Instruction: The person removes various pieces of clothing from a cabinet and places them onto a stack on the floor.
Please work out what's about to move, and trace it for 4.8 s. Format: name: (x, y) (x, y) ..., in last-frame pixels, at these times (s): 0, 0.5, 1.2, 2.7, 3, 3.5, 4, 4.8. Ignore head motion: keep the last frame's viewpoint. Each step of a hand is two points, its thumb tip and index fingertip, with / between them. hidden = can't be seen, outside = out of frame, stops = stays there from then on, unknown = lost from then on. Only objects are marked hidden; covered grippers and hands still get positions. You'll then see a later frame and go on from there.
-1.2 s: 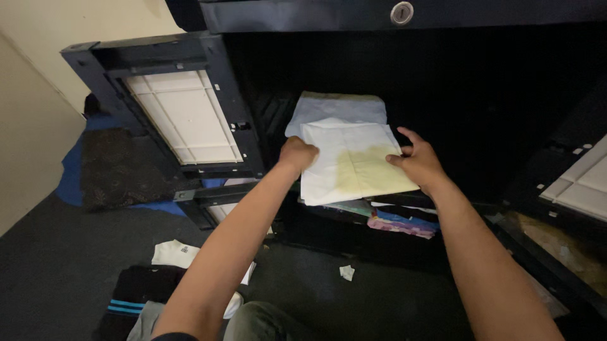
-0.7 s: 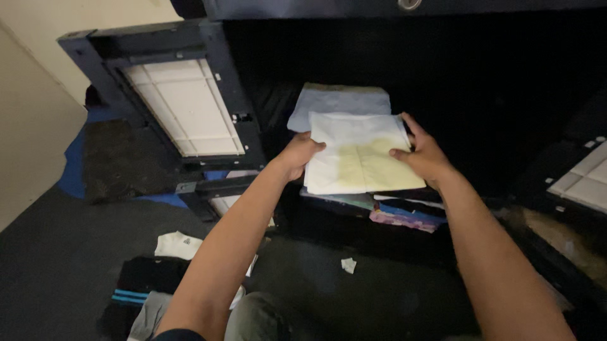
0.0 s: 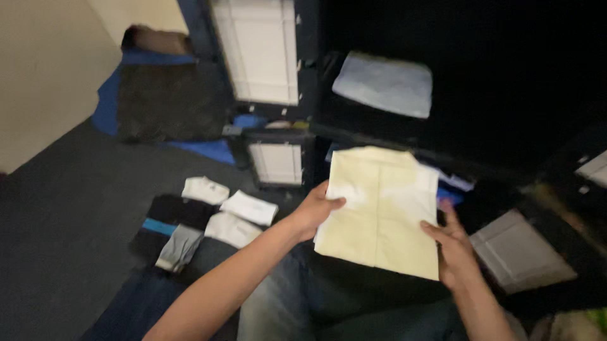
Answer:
folded white shirt with center seam: (379, 212) (268, 258) outside outside outside hidden hidden hidden
folded pale blue-white cloth: (385, 84) (385, 84) (385, 84) (385, 84) (385, 84) (385, 84) (364, 88) (366, 116)
left hand: (345, 200)/(349, 185) (244, 254)/(245, 233) outside (188, 310)/(173, 294) (273, 234)/(266, 217) (344, 106)/(350, 91) (341, 96)/(362, 82) (346, 130)/(364, 113)
right hand: (423, 224)/(441, 202) (321, 253)/(331, 212) outside/(123, 314) (236, 247)/(225, 235) (337, 164)/(332, 150) (421, 113)/(420, 100) (418, 105)/(422, 93) (409, 119)/(437, 94)

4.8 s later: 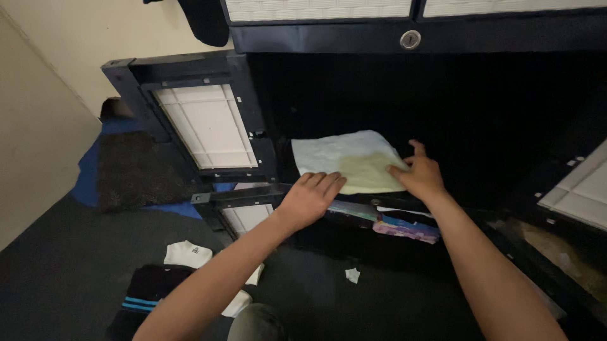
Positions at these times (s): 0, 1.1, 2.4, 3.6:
folded pale blue-white cloth: (349, 162) (376, 246) outside outside
left hand: (324, 194)/(340, 175) (331, 250)/(334, 241) outside (281, 298)/(277, 275)
right hand: (390, 170)/(415, 141) (410, 262)/(409, 257) outside (342, 306)/(340, 294)

